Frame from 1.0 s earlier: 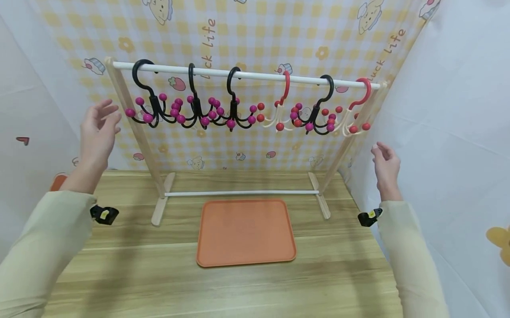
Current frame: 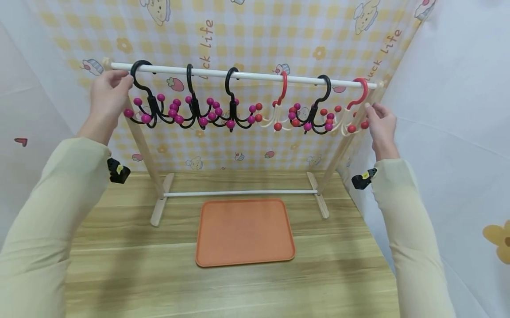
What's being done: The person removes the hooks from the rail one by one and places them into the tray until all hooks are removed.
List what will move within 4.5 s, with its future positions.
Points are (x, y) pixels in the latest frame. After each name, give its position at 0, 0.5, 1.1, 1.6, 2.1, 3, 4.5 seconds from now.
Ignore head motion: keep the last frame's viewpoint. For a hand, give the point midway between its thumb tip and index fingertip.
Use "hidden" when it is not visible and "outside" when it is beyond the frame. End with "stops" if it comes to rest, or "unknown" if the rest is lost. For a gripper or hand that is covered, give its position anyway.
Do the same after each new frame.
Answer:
black hook with magenta balls: (152, 103) (153, 104) (148, 102) (143, 100) (147, 123) (176, 156) (214, 201)
left hand: (123, 70) (130, 69) (133, 61) (124, 58) (134, 84) (168, 129) (209, 186)

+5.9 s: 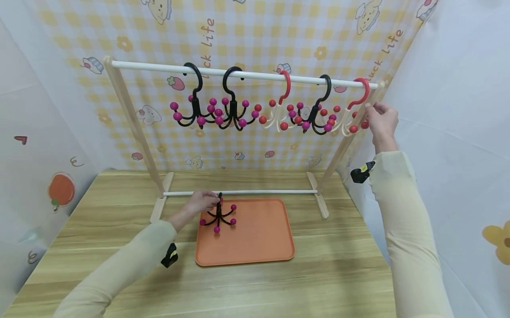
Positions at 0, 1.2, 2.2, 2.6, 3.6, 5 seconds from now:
black hook with magenta balls: (196, 105) (196, 105) (195, 106) (195, 105) (181, 118) (237, 178)
left hand: (214, 199) (193, 114) (197, 77) (195, 74) (183, 80) (236, 158)

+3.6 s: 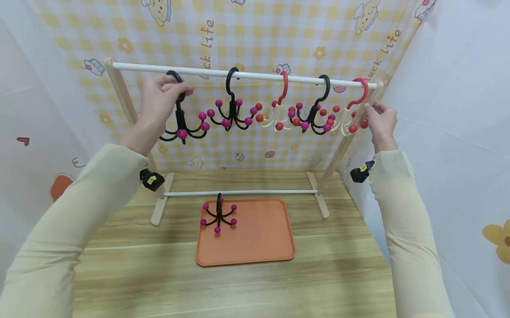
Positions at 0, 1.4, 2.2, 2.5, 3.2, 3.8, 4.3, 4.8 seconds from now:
black hook with magenta balls: (181, 118) (236, 178) (250, 202) (250, 206) (249, 213) stops
left hand: (183, 81) (236, 158) (251, 188) (252, 192) (251, 201) (250, 201) (244, 196) (238, 173)

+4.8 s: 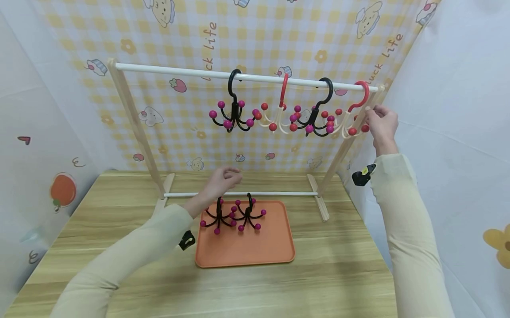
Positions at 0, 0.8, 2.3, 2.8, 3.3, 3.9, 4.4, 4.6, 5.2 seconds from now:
black hook with magenta balls: (234, 110) (234, 110) (234, 109) (233, 109) (231, 104) (232, 108) (237, 134) (240, 143) (253, 157)
left hand: (238, 174) (223, 124) (229, 80) (233, 80) (231, 69) (234, 68) (239, 100) (242, 109) (255, 132)

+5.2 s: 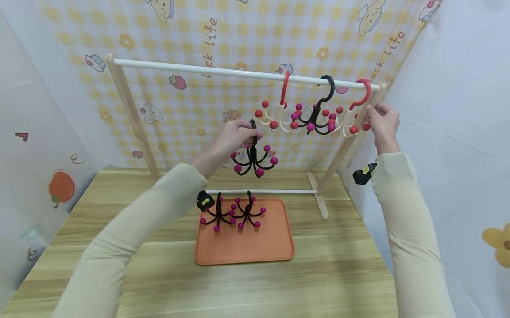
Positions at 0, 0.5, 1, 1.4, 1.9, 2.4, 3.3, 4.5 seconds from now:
black hook with magenta balls: (253, 155) (265, 170) (275, 189) (275, 199) (274, 206) (274, 209) stops
left hand: (255, 130) (270, 150) (281, 172) (281, 185) (280, 193) (279, 197) (276, 199) (226, 133)

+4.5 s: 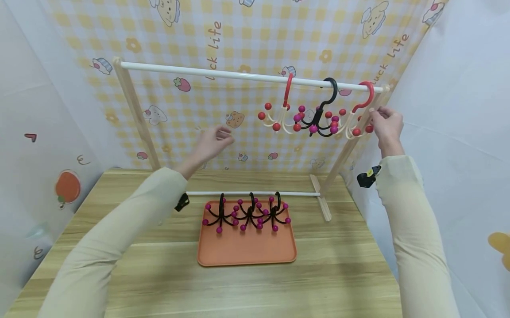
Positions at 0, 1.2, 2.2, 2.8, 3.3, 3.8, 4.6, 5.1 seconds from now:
red and cream hook with red balls: (284, 111) (284, 111) (284, 111) (284, 111) (284, 111) (283, 111) (279, 106) (268, 124)
left hand: (230, 135) (119, 75) (128, 99) stops
right hand: (373, 104) (372, 104) (375, 103) (379, 82) (318, 100) (290, 97) (282, 82) (272, 99)

